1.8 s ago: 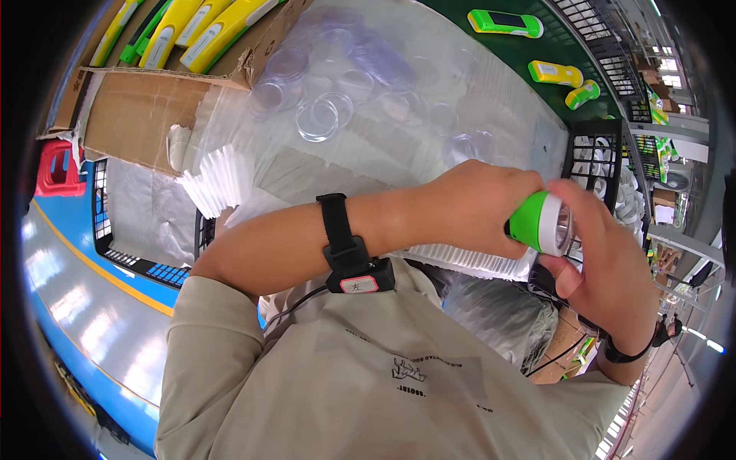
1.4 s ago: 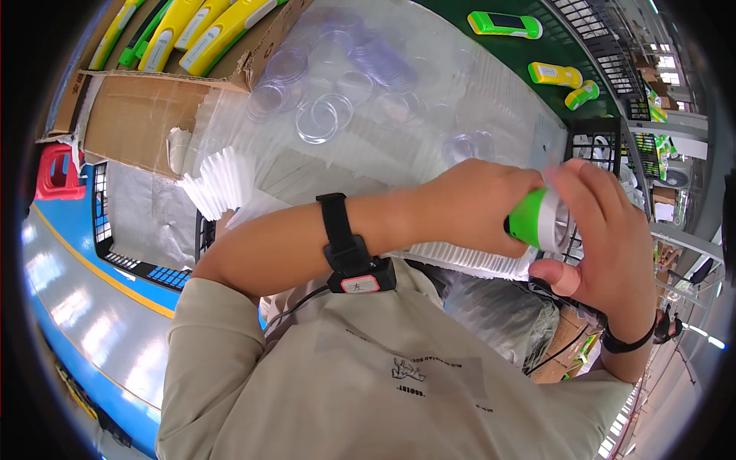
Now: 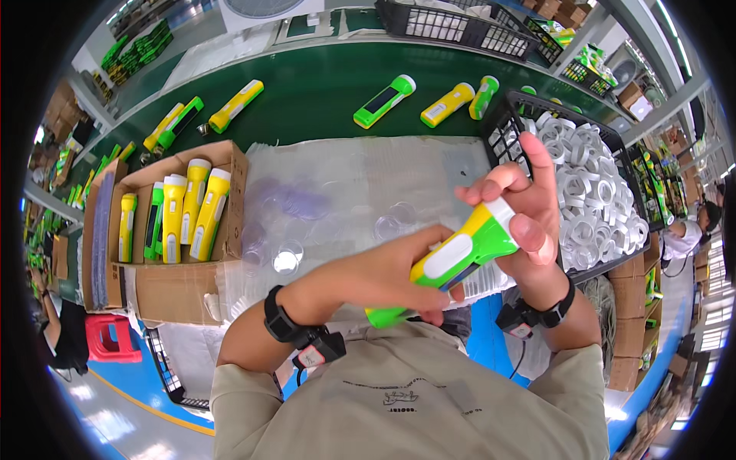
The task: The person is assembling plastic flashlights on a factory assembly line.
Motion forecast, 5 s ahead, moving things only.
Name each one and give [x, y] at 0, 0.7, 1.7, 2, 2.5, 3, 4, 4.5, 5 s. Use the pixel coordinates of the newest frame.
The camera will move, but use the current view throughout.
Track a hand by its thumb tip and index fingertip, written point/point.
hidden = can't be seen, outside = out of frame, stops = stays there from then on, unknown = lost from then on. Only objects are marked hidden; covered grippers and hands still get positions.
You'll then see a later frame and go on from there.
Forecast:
yellow and green flashlight: [446, 262] [368, 169] [394, 190] [330, 105] [305, 98] [323, 98] stops
yellow and green flashlight: [236, 106] [236, 106] [236, 106] [236, 106] [236, 106] [252, 98] [387, 251] [389, 253] [398, 280]
white plastic ring: [504, 217] [427, 149] [454, 149] [390, 83] [341, 80] [348, 79] stops
silver reflector cup: [204, 129] [204, 129] [204, 129] [204, 129] [204, 129] [228, 155] [365, 280] [370, 265] [402, 277]
left hand: [452, 304]/[460, 255] [356, 199]/[366, 157] [367, 223]/[382, 164] [314, 127]/[309, 93] [307, 101]/[291, 86] [242, 120]/[229, 109] [383, 277]/[364, 258] [400, 283]/[405, 252] [415, 289]/[416, 241]
right hand: [520, 223]/[515, 131] [460, 220]/[499, 154] [503, 221]/[463, 214] unknown

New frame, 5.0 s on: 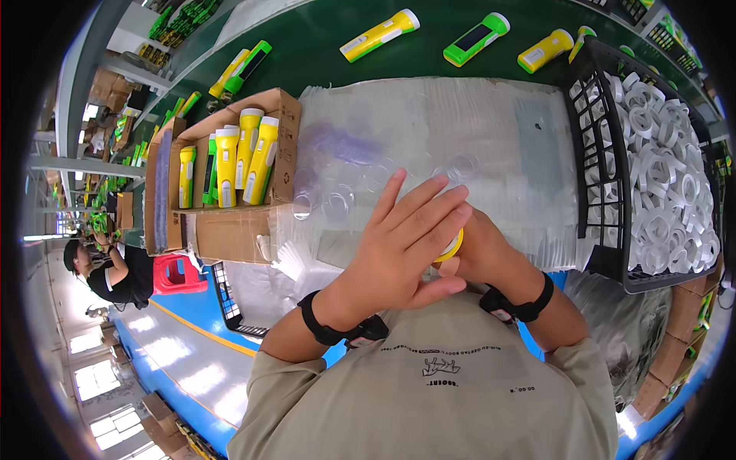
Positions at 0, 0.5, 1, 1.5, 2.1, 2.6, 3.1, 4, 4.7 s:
yellow and green flashlight: [445, 244] [437, 243] [459, 249] [471, 247] [473, 251] [484, 257] [500, 244] [481, 229] [514, 231]
white plastic ring: hidden hidden hidden hidden hidden hidden [697, 173] [531, 227] [533, 226]
silver reflector cup: [446, 245] [453, 245] [459, 245] [473, 244] [481, 249] [490, 253] [472, 241] [491, 228] [511, 231]
clear plastic lens: [462, 168] [462, 168] [462, 168] [466, 166] [482, 247] [492, 250] [478, 242] [493, 228] [527, 227]
left hand: [457, 261]/[466, 206] [448, 281]/[450, 216] [472, 269]/[487, 214] [479, 276]/[493, 210] [488, 295]/[495, 223] [490, 290]/[506, 230] [478, 284]/[476, 213] [501, 256]/[499, 205] [519, 263]/[520, 210]
right hand: [428, 257]/[423, 212] [428, 262]/[423, 212] [484, 260]/[461, 206] [465, 172]/[465, 150] [497, 238]/[484, 167] [477, 257]/[476, 176] [692, 183]/[696, 159] [571, 253]/[532, 196] [526, 271]/[511, 204]

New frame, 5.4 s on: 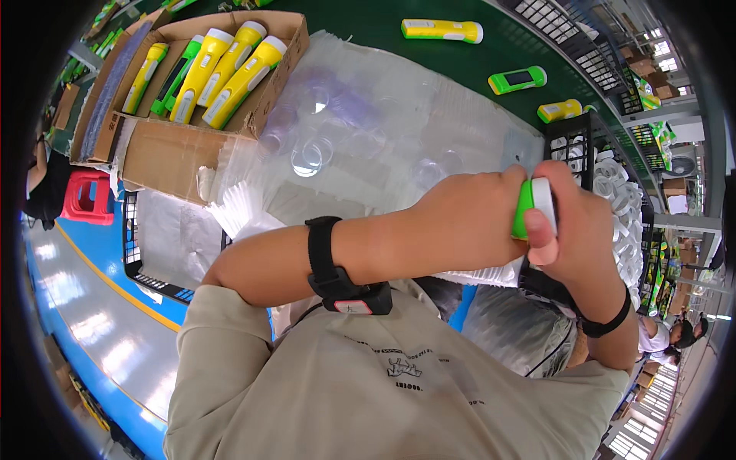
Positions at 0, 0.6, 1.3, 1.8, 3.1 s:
yellow and green flashlight: [506, 216] [505, 215] [486, 234] [482, 241] [524, 272]
white plastic ring: [545, 207] [551, 212] [548, 227] [547, 213] [532, 282]
left hand: [519, 250]/[523, 200] [514, 238]/[515, 194] [513, 259]/[521, 216] [502, 258]/[513, 212] [479, 279]/[509, 236]
right hand: [514, 231]/[534, 177] [535, 231]/[541, 158] [529, 238]/[539, 177] [568, 214]/[531, 166] [457, 339]/[621, 200]

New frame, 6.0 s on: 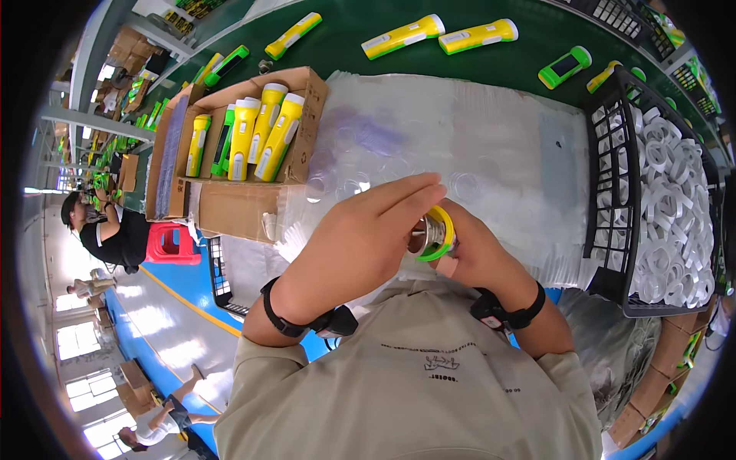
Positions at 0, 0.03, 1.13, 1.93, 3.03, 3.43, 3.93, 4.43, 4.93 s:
yellow and green flashlight: [435, 235] [435, 232] [473, 238] [444, 249] [503, 259] [504, 258] [472, 263] [406, 255] [324, 239]
white plastic ring: hidden hidden hidden hidden hidden [682, 196] [673, 175] [522, 215] hidden
silver reflector cup: [425, 235] [425, 231] [454, 245] [479, 256] [457, 239] [455, 243] [454, 248] [466, 248] [461, 259]
clear plastic lens: [465, 185] [465, 185] [486, 169] [479, 255] [468, 244] [466, 246] [457, 250] [462, 249] [450, 257]
left hand: [394, 226]/[441, 193] [391, 226]/[438, 191] [471, 271]/[483, 227] [487, 291]/[492, 231] [462, 273]/[463, 215] [460, 274]/[465, 218] [458, 274]/[464, 212] [468, 279]/[477, 213] [459, 294]/[476, 233]
right hand: [430, 259]/[419, 212] [430, 259]/[419, 212] [487, 174]/[492, 152] [476, 267]/[468, 181] [699, 178]/[697, 164] [677, 203]/[683, 191] [695, 194]/[673, 173] [525, 207]/[528, 207] [519, 264]/[505, 198]

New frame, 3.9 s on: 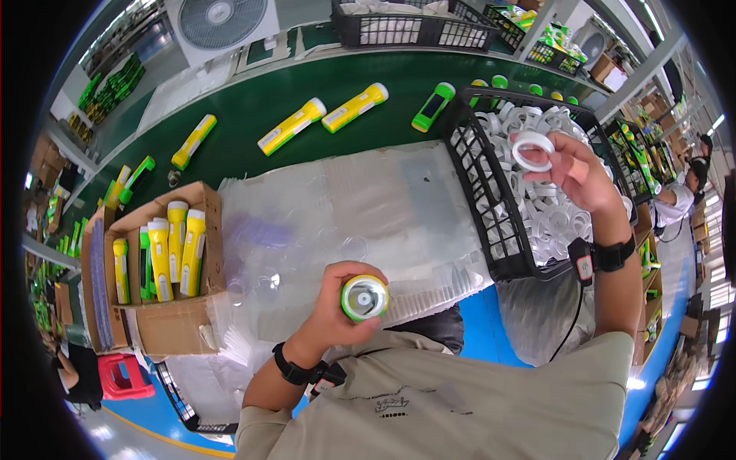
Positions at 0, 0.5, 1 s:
white plastic ring: [532, 151] [420, 248] hidden
left hand: [379, 317]/[361, 267] [388, 317]/[370, 263] [387, 332]/[377, 279]
right hand: [558, 152]/[533, 149] [419, 240]/[423, 239] [427, 288]/[392, 241]

